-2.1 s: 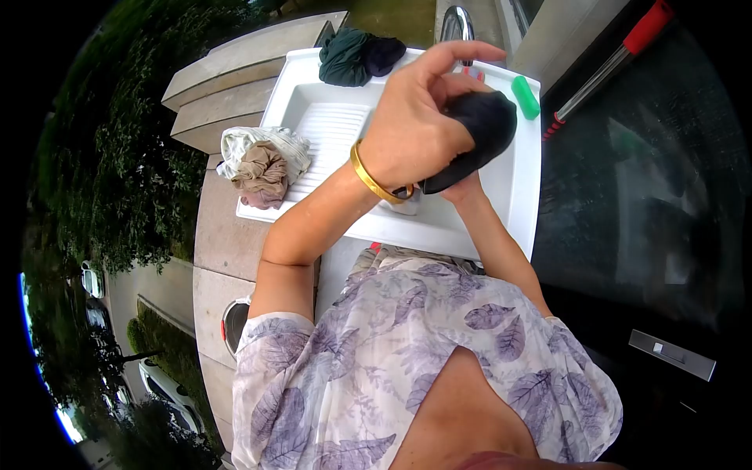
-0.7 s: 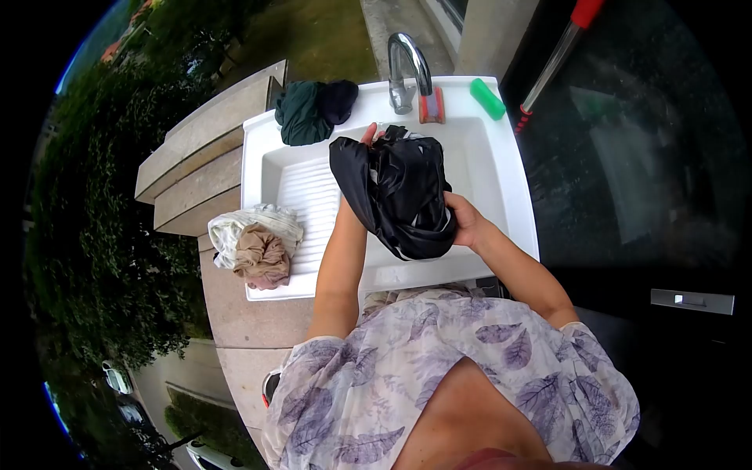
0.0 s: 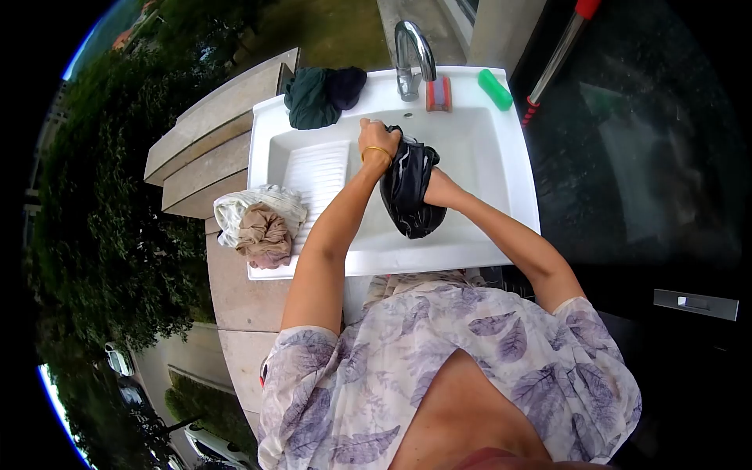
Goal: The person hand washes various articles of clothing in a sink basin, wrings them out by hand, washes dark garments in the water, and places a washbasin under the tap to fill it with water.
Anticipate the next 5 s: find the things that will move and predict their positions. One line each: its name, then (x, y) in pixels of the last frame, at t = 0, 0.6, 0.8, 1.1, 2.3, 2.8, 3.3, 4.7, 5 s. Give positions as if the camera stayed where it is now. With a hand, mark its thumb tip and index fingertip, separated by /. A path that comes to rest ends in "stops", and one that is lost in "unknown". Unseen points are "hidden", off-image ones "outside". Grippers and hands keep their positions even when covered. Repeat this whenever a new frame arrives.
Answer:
black and grey garment: (410, 186) (414, 195) (421, 186) (443, 163) (436, 153) (395, 177) (388, 177) (386, 135) (391, 147)
left hand: (396, 133)/(382, 130) (405, 135)/(401, 128) (408, 136)/(413, 134) (405, 119)/(415, 123) (374, 115)/(388, 115) (384, 114)/(400, 124) (388, 123)/(384, 127) (311, 94)/(353, 89) (360, 88)/(380, 97)
right hand: (412, 190)/(409, 174) (413, 181)/(426, 147) (432, 165)/(418, 163) (437, 163)/(435, 142) (503, 138)/(445, 135) (400, 215)/(421, 138) (385, 211)/(377, 174) (422, 129)/(394, 130) (393, 176)/(393, 144)

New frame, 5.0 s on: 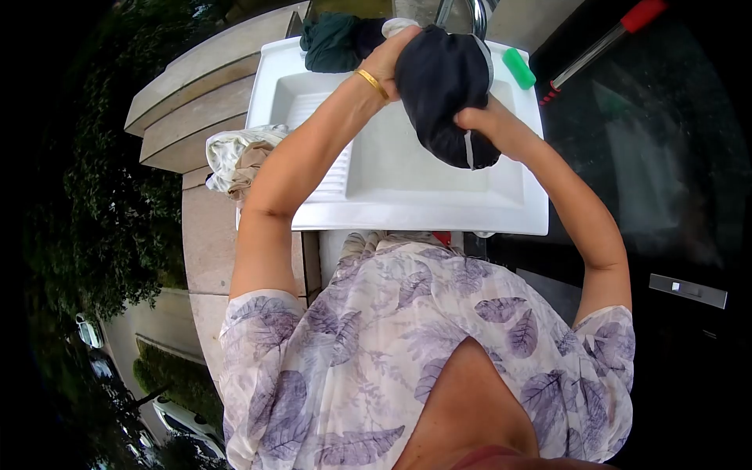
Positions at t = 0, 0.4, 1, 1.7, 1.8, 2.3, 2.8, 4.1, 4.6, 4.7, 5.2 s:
black and grey garment: (444, 92) (434, 135) (419, 127) (453, 102) (457, 99) (478, 118) (497, 141) (439, 105) (263, 35) (268, 41) (292, 51)
left hand: (421, 29)/(435, 43) (434, 86)/(431, 92) (379, 81)/(398, 82) (360, 58)/(388, 45) (367, 58)/(397, 48) (400, 87)/(410, 82) (452, 96)/(455, 101) (446, 112)/(403, 98) (259, 28)/(236, 28) (270, 35)/(231, 40) (306, 43)/(264, 36)
right hand: (455, 116)/(445, 89) (429, 159)/(422, 139) (438, 138)/(448, 101) (475, 118)/(467, 119) (483, 115)/(478, 119) (542, 115)/(492, 111) (518, 157)/(498, 129) (477, 138)/(465, 96) (500, 144)/(512, 119) (523, 177)/(534, 160) (504, 164)/(503, 143)

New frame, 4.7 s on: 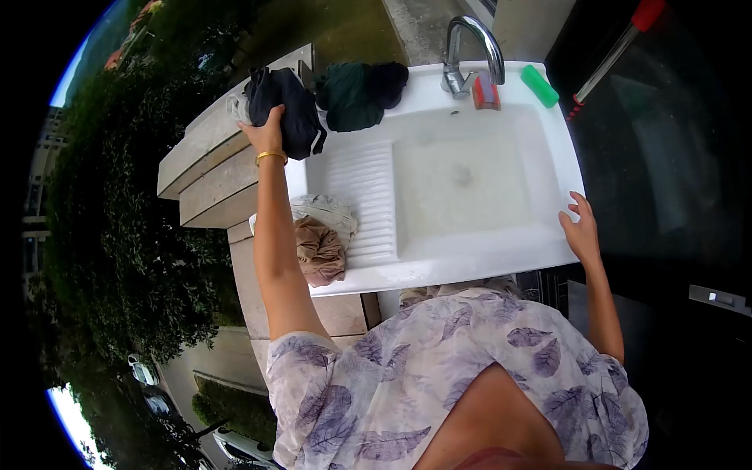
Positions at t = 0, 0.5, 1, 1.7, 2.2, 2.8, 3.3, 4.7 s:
black and grey garment: (282, 110) (304, 117) (301, 127) stops
pink plastic washbasin: hidden hidden hidden (738, 235) (738, 235) (738, 235) (729, 208) (572, 383)
left hand: (283, 107)/(244, 116) (323, 111)/(276, 111) (550, 264)/(529, 243) (556, 265)/(531, 256) (555, 264)/(533, 251) (552, 265)/(535, 238) (558, 270)/(540, 241) (479, 382)/(506, 348)
right hand: (563, 214)/(572, 192) (544, 216)/(541, 196) outside unknown

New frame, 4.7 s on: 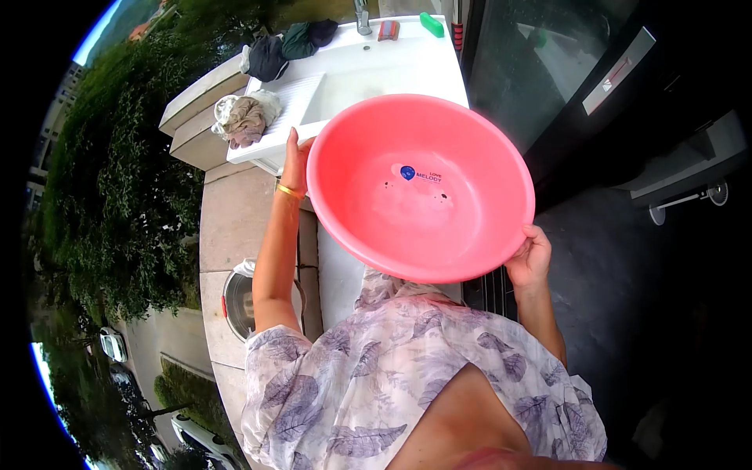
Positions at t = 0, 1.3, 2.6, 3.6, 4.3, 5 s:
pink plastic washbasin: (419, 188) (342, 61) (338, 63) stops
beige garment: (246, 121) (246, 121) (246, 121) (233, 113) (260, 71) (262, 48)
left hand: (291, 128)/(335, 134) (300, 88)/(305, 86) (277, 101)/(273, 103) (238, 129)/(228, 132) (264, 83)/(260, 85) (243, 105)/(214, 120)
right hand: (523, 225)/(520, 221) (412, 70)/(409, 69) (380, 23)/(383, 22) (361, 17)/(364, 18) (362, 20)/(366, 21) (370, 22)/(369, 22)

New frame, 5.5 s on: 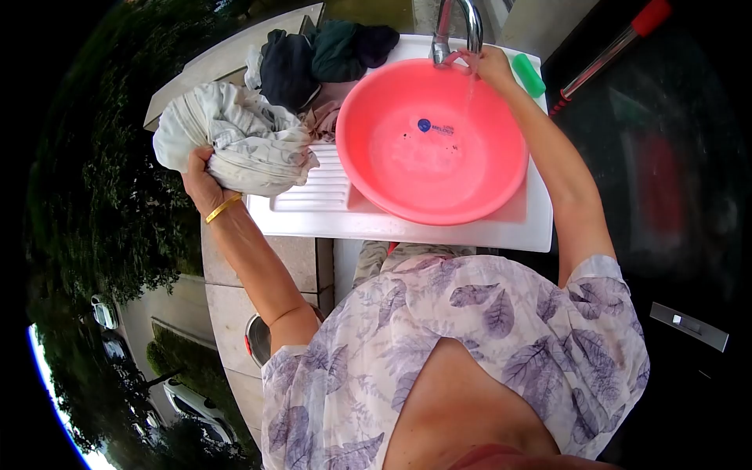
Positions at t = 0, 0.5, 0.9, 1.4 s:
white patterned garment: (233, 139) (427, 134) (419, 150) (427, 151)
chrome faucet: (455, 26) (442, 23) (440, 24) (446, 27)
left hand: (206, 149)/(206, 141) (414, 126)/(390, 101) (405, 143)/(383, 117) (419, 147)/(400, 119)
right hand: (462, 57)/(463, 59) (433, 54)/(437, 54) (435, 57)/(438, 57) (446, 25)/(450, 25)

